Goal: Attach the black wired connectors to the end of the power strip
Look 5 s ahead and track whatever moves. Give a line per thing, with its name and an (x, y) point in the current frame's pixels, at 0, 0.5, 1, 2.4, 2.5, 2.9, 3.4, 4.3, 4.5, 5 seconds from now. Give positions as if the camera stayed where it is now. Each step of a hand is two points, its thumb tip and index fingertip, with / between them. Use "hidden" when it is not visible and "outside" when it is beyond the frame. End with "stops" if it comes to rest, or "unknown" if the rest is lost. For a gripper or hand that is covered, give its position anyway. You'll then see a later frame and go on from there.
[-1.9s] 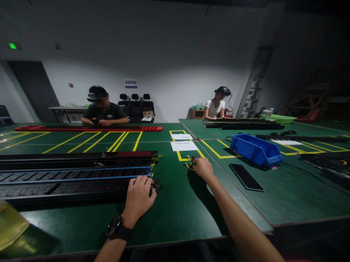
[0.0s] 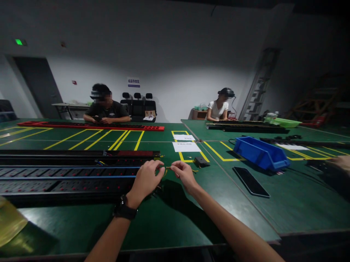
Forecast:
short yellow wire: (167, 168) (166, 169) (154, 171) (156, 173) stops
left hand: (162, 168)/(164, 166) (164, 168)/(165, 170) (152, 168)/(154, 169) (150, 171)/(155, 171) (150, 171)/(155, 172) (150, 171)/(154, 171) (151, 170)/(154, 170) (150, 171)/(154, 171) (150, 171)/(153, 174) (151, 171)/(154, 174)
right hand: (170, 167)/(172, 166) (168, 168)/(169, 167) (174, 168)/(174, 169) (172, 172)/(172, 171) (172, 172)/(172, 172) (171, 173)/(171, 172) stops

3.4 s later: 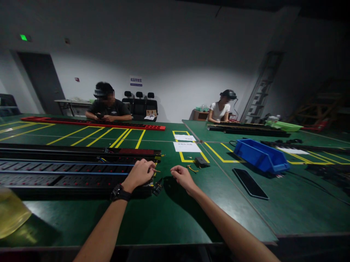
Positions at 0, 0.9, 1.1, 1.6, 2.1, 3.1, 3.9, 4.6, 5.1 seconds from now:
flat black plastic piece: (200, 162) (200, 162) (200, 162) (200, 162) (200, 162) (200, 161) hidden (160, 174) (159, 175)
right hand: (171, 172)/(171, 172) (171, 173)/(171, 172) (171, 173)/(171, 172) (171, 173)/(170, 173) (171, 173)/(170, 174) (206, 158)/(206, 157) unknown

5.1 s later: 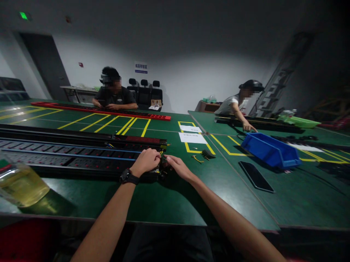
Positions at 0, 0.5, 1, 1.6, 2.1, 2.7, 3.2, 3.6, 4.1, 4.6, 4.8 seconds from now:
left hand: (158, 158)/(160, 160) (158, 157)/(160, 159) (157, 157)/(160, 159) (157, 156)/(160, 159) (160, 147)/(163, 149) (161, 146)/(165, 144) (160, 145)/(162, 147) (157, 147)/(158, 146) stops
right hand: (167, 158)/(162, 157) (167, 157)/(162, 157) (194, 150)/(193, 149) (206, 158)/(203, 158) (212, 161)/(209, 159) (174, 148)/(174, 146) (166, 145)/(164, 146) (165, 148)/(161, 147) (162, 150)/(161, 148) unknown

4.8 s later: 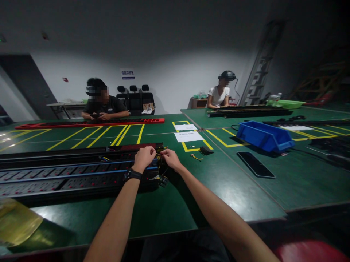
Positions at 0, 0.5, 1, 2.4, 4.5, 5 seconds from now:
flat black plastic piece: (206, 150) (206, 150) (206, 150) (206, 150) hidden (212, 145)

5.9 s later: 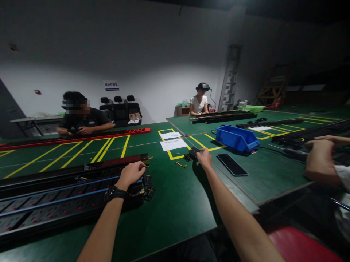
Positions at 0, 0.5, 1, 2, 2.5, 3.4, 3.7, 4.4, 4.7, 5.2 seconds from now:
flat black plastic piece: (194, 153) (191, 154) (187, 154) (159, 160) (149, 168) (147, 169) stops
right hand: (199, 153)/(200, 151) (197, 154)/(197, 151) (192, 156)/(192, 152) (164, 160)/(163, 157) (153, 170)/(149, 166) (155, 176)/(143, 166) (154, 176)/(143, 165) (154, 176)/(146, 167) (156, 173)/(150, 171) (166, 167)/(164, 166)

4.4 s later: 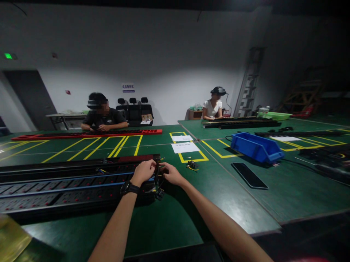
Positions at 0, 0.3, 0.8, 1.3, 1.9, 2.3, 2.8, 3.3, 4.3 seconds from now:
curved yellow wire: (192, 168) (192, 168) (192, 168) hidden hidden hidden (164, 161) stops
right hand: (165, 176)/(158, 166) (167, 173)/(161, 170) (177, 168)/(174, 167) (189, 166)/(187, 166) (181, 168)/(177, 168) (179, 170)/(176, 170) (168, 164)/(166, 164) (166, 160)/(164, 157) (166, 160)/(164, 155)

